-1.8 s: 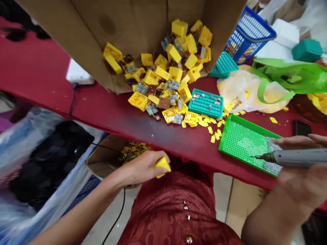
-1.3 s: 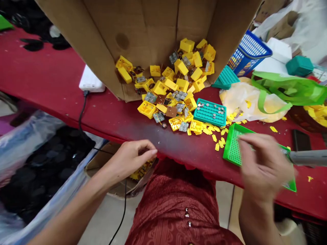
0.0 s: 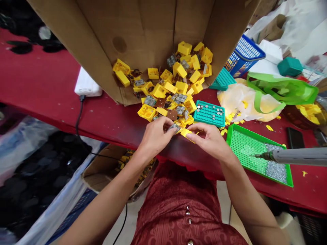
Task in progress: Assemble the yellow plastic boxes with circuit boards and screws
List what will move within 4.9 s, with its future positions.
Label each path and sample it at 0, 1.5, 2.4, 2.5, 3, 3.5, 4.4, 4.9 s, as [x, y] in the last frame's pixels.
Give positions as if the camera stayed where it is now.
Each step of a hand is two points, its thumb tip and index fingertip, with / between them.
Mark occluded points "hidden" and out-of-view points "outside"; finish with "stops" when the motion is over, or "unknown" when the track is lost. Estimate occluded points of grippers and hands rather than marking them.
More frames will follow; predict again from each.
yellow plastic box: [186, 133] [165, 146] [161, 149] [163, 151] [180, 153] [189, 156] [194, 153] [192, 154]
circuit board with wired buzzer: [174, 127] [161, 136] [161, 136] [161, 136] [179, 141] [187, 142] [195, 139] [197, 141]
left hand: [176, 128]/[174, 127] [167, 160]/[155, 145] [166, 158]/[160, 141] [164, 155]/[161, 143] [178, 149]/[180, 146] [192, 153]/[187, 151] [194, 147]/[191, 145] [191, 148]/[192, 146]
right hand: [185, 134]/[184, 132] [180, 137]/[177, 137] [177, 128]/[173, 125] [175, 128]/[172, 126] [193, 148]/[195, 145] [201, 151]/[197, 150] [200, 155]/[195, 154] [200, 157]/[194, 160]

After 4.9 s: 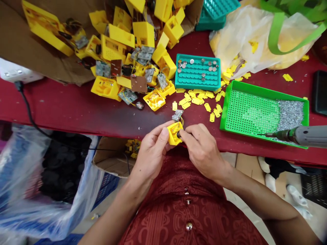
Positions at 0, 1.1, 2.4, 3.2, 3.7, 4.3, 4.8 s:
yellow plastic box: [175, 133] [178, 133] [151, 137] [150, 139] [147, 141] [154, 141] [158, 144]
circuit board with wired buzzer: [177, 115] [192, 116] [139, 122] [139, 149] [142, 164] [145, 164] [147, 171]
left hand: [170, 126]/[175, 122] [193, 135]/[184, 123] [161, 135]/[162, 127] [160, 138]/[160, 129] [153, 142]/[158, 132] [156, 140]/[163, 128] [165, 148]/[167, 133]
right hand: [185, 135]/[180, 139] [204, 130]/[197, 128] [156, 122]/[152, 113] [162, 147]/[153, 146] [165, 158]/[156, 165] [167, 159]/[159, 167] [165, 166]/[158, 171]

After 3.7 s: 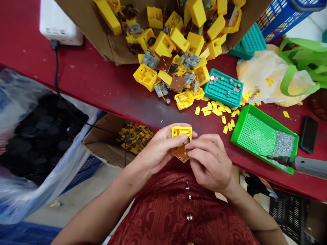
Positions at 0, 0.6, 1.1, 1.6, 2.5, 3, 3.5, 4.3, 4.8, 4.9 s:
yellow plastic box: [181, 134] [188, 136] [191, 139] [192, 139] [195, 140] [196, 140] [197, 140] [202, 143] [203, 143] [205, 139]
circuit board with wired buzzer: [180, 152] [185, 153] [187, 159] [191, 148] [196, 141] [197, 142] [198, 140] [201, 143] [203, 144] [205, 139]
left hand: [191, 136]/[191, 129] [193, 136]/[196, 127] [200, 144]/[199, 132] [202, 140]/[201, 127] [200, 149]/[204, 126] [202, 152]/[204, 126] [203, 147]/[200, 126] [207, 143]/[204, 130] [209, 144]/[207, 130] [210, 139]/[207, 125]
right hand: [192, 153]/[187, 157] [196, 155]/[192, 159] [196, 159]/[192, 162] [200, 150]/[195, 150] [204, 140]/[200, 143] [205, 140]/[199, 139] [205, 139]/[204, 142] [210, 140]/[204, 139] [211, 143]/[207, 143] [227, 148]/[228, 141]

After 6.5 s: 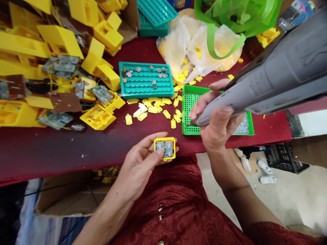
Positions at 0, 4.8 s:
gray electric screwdriver: [266, 83] [256, 138]
yellow plastic box: [165, 148] [124, 154]
left hand: [170, 146]/[168, 134] [121, 151]/[130, 135]

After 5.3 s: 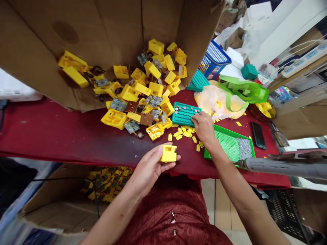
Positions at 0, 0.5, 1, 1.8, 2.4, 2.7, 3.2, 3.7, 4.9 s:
yellow plastic box: [169, 153] [165, 152] [163, 152] [166, 152] [168, 152] [168, 152] [156, 152] [160, 150] [170, 158]
silver button cell battery: hidden hidden [167, 148] [167, 148] [166, 148] [166, 148] [161, 148] [157, 148] [166, 155]
silver button cell battery: hidden hidden hidden hidden hidden hidden hidden [169, 140] [170, 154]
left hand: [168, 147]/[172, 145] [161, 145]/[169, 141] [163, 146]/[167, 142] [165, 145]/[168, 142] [169, 147]/[171, 143] [167, 146]/[170, 144] [161, 145]/[162, 143] [167, 152]/[162, 141] [177, 158]/[176, 151]
right hand: [193, 118]/[190, 122] [194, 116]/[192, 119] [169, 149]/[166, 151] [177, 145]/[176, 144] [169, 149]/[170, 150] [181, 137]/[186, 137] [179, 112]/[176, 115] [170, 134]/[169, 137] [185, 149]/[186, 151]

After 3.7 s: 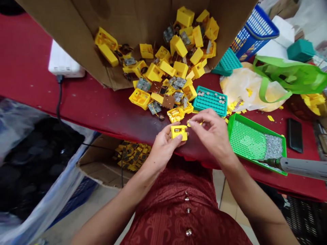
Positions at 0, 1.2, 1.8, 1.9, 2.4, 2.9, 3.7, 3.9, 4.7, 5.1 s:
gray electric screwdriver: [301, 167] [301, 167] [301, 167] [301, 167] [301, 167] [301, 167] [301, 167] [301, 167] outside outside
yellow plastic box: [179, 133] [188, 141] [173, 138] [173, 138] [179, 136] [189, 140] [190, 146] [194, 147] [217, 151] [234, 162]
small yellow battery cover: [189, 122] [189, 122] [189, 122] [189, 124] [192, 133] [191, 140] [189, 144] [193, 145] [217, 148] hidden
silver button cell battery: [176, 130] [185, 138] [170, 135] [169, 135] [177, 134] hidden hidden hidden hidden hidden
silver button cell battery: [189, 124] [189, 138] [174, 134] [173, 134] [181, 134] hidden hidden hidden hidden hidden
left hand: [187, 135]/[182, 124] [196, 142]/[195, 136] [182, 139]/[179, 130] [180, 139]/[178, 130] [186, 138]/[181, 126] [195, 145]/[192, 130] [200, 152]/[195, 137] [204, 153]/[198, 140] [228, 157]/[218, 142] [229, 165]/[241, 161]
right hand: [191, 118]/[190, 121] [205, 136]/[206, 138] [195, 124]/[189, 124] [193, 122]/[187, 121] [194, 134]/[191, 130] [195, 138]/[195, 139] [192, 145]/[193, 141] [197, 147]/[200, 144] unknown

